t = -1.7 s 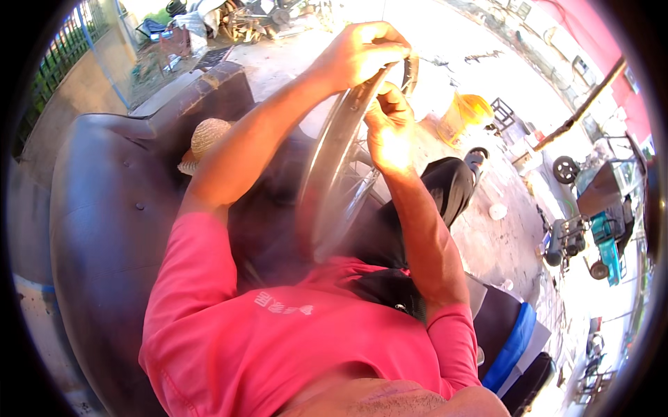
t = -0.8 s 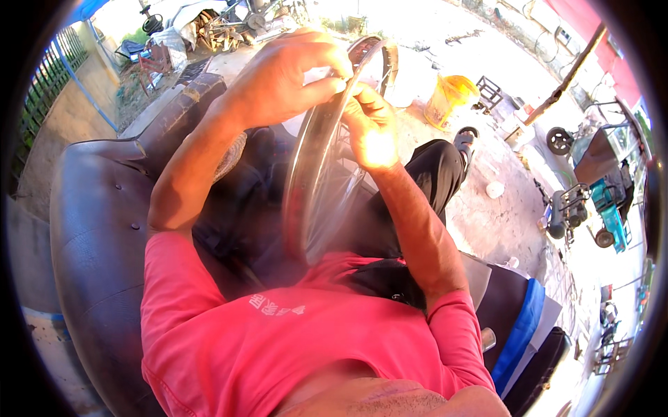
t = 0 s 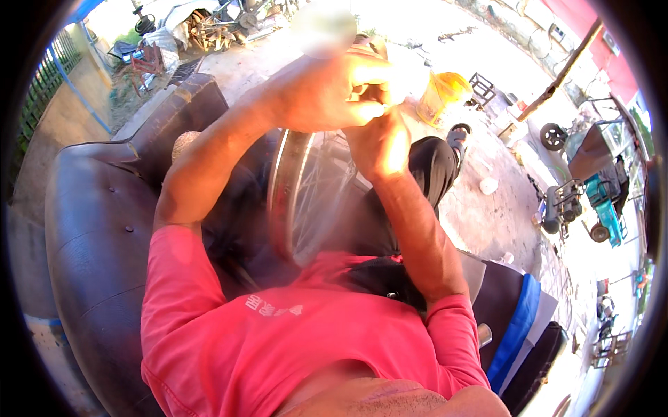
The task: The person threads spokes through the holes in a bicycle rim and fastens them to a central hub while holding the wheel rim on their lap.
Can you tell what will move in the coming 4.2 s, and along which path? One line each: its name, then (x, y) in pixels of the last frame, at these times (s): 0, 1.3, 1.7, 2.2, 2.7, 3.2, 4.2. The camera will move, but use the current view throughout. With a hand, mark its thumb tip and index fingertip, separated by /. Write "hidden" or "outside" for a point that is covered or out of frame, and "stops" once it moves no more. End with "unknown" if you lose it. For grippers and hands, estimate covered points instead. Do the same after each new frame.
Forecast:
spoked metal bicycle wheel: (322, 156) (338, 148) (320, 137) (328, 136) (327, 146) (326, 147) (332, 146)
left hand: (375, 100)/(380, 94) (358, 69)/(355, 65) (373, 24)/(379, 31) (395, 19)/(397, 30) (408, 35)/(404, 41) (402, 40)/(400, 42) (410, 42)/(409, 46)
right hand: (385, 90)/(359, 73) (440, 293)/(443, 295) (464, 259)/(467, 259) (350, 99)/(355, 86) (337, 86)/(339, 82) (339, 83)/(335, 78) (349, 88)/(345, 78)

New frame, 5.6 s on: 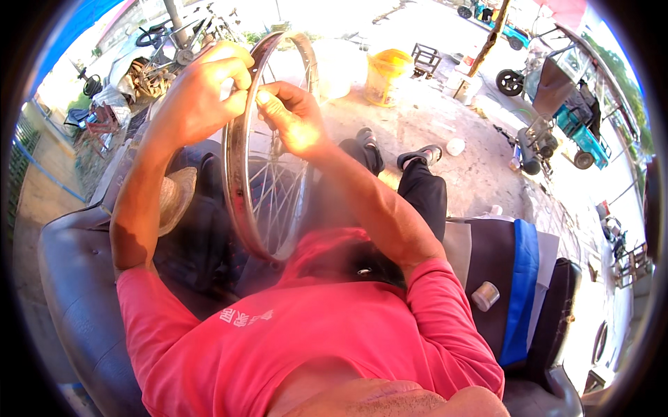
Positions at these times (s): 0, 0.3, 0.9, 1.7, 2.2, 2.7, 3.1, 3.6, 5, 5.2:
spoked metal bicycle wheel: (271, 148) (267, 147) (264, 147) (267, 146) (262, 150) (280, 143) (273, 148) (259, 158) (257, 149) (258, 149)
left hand: (241, 91)/(239, 85) (257, 66)/(256, 61) (274, 55)/(280, 51) (278, 61)/(281, 56) (276, 63)/(280, 58) (268, 61)/(274, 57) (272, 60)/(278, 53) (285, 65)/(292, 56) (222, 130)/(227, 118) (228, 128)/(228, 117)
right hand: (260, 98)/(252, 102) (255, 94)/(248, 95) (241, 122)/(244, 112) (242, 126)/(237, 120) (238, 129)/(234, 120) (236, 127)/(235, 126) (238, 130)/(239, 126) (249, 126)/(246, 120) (250, 120)/(243, 117) (252, 120)/(243, 117)

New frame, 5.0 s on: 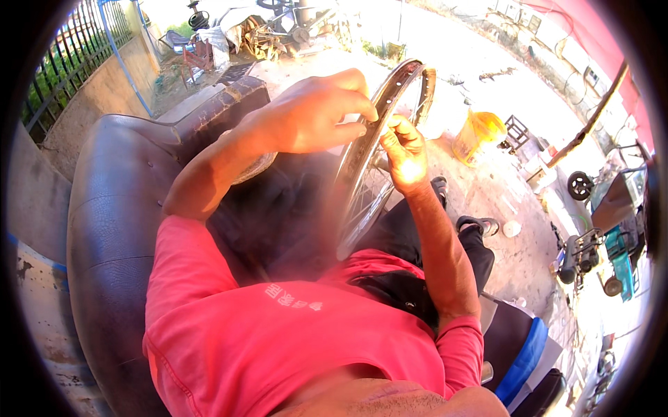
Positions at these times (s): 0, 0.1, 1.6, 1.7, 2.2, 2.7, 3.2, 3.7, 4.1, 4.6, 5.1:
spoked metal bicycle wheel: (378, 158) (378, 158) (366, 160) (371, 162) (389, 168) (397, 168) (371, 162) (356, 144) (367, 144) (379, 151) (387, 163)
left hand: (361, 127)/(367, 119) (364, 127)/(368, 118) (420, 142)/(429, 131) (419, 143)/(428, 132) (422, 129)/(432, 121) (409, 93)/(416, 86) (430, 66)/(432, 65) (418, 28)/(428, 42) (430, 20)/(422, 29) (445, 44)/(438, 52) (420, 63)/(418, 66)
right hand: (379, 130)/(374, 123) (380, 130)/(375, 124) (438, 168)/(427, 174) (441, 178)/(431, 186) (466, 335)/(466, 338) (451, 340)/(455, 341) (455, 241)/(454, 234) (329, 212)/(336, 205) (351, 165)/(349, 172) (394, 95)/(389, 91) (371, 95)/(369, 102)

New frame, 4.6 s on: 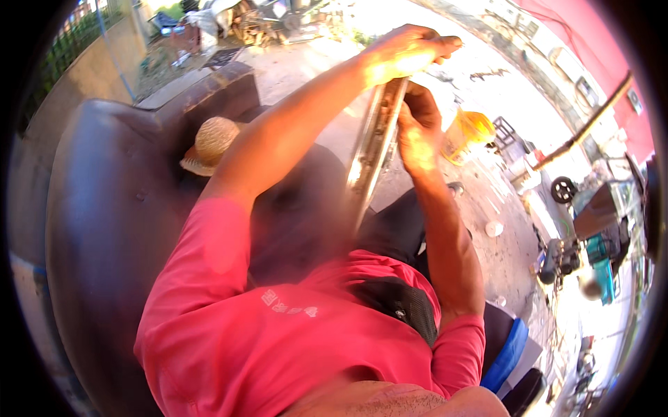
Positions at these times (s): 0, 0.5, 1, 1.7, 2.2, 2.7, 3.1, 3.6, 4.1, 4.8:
spoked metal bicycle wheel: (376, 151) (383, 165) (395, 172) (401, 172) (399, 172) (398, 170) (396, 168) (360, 177) (371, 175) (362, 164)
left hand: (457, 47)/(445, 54) (429, 63)/(424, 65) (442, 92)/(439, 92) (451, 109)/(449, 104) (451, 110)/(449, 104) (409, 86)/(417, 80) (392, 98)/(397, 92) (451, 120)/(450, 113) (462, 118)/(460, 108) (468, 81)/(465, 82)
right hand: (398, 94)/(392, 89) (373, 93)/(369, 99) (375, 110)/(376, 109) (391, 110)/(386, 115) (392, 111)/(385, 115) (400, 109)/(384, 114) (395, 108)/(381, 112) (397, 128)/(399, 108) (407, 132)/(411, 113) (375, 121)/(382, 112)

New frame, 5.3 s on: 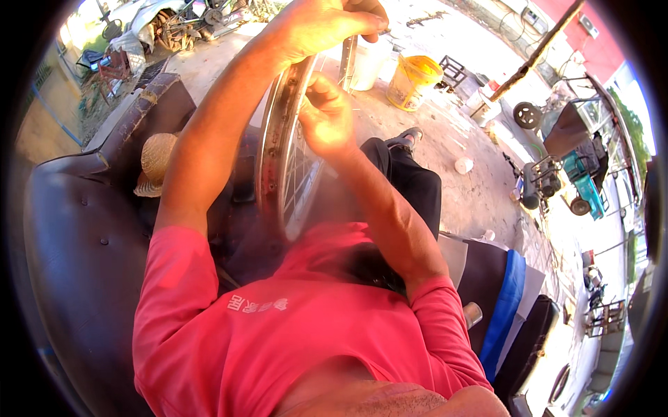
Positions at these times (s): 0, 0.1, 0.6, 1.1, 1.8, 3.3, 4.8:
left hand: (381, 24)/(379, 22) (378, 29)/(378, 29) (371, 41)/(369, 34) (370, 39)/(368, 34) (325, 22)/(335, 17) (350, 105)/(358, 96) (384, 25)/(386, 35)
right hand: (288, 93)/(288, 89) (291, 93)/(288, 88) (300, 96)/(295, 86) (298, 93)/(297, 83) (307, 90)/(298, 85) (372, 76)/(336, 76) (425, 190)/(426, 180)

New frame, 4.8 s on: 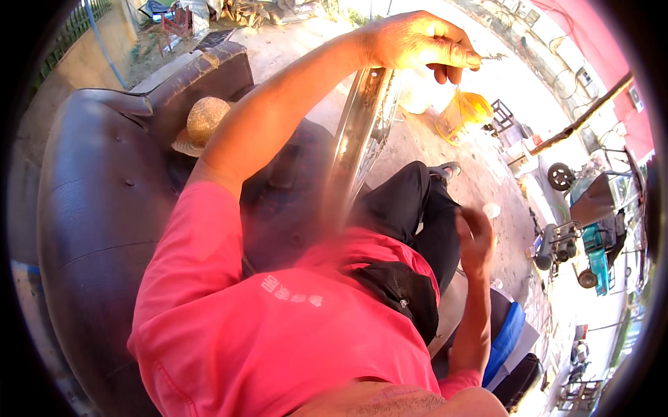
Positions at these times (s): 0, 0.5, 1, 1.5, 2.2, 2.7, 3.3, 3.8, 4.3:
spoked metal bicycle wheel: (360, 141) (369, 138) (352, 153) (359, 158) (359, 157) (359, 157) (360, 157) (360, 157) (375, 157)
left hand: (473, 62)/(470, 71) (449, 78)/(458, 78) (436, 55)/(442, 55) (443, 74)/(450, 74) stops
right hand: (460, 223)/(463, 213) (349, 124)/(354, 117) (369, 85)/(361, 88) (379, 92)/(377, 94) (385, 91)/(374, 90) (388, 90)/(378, 93) stops

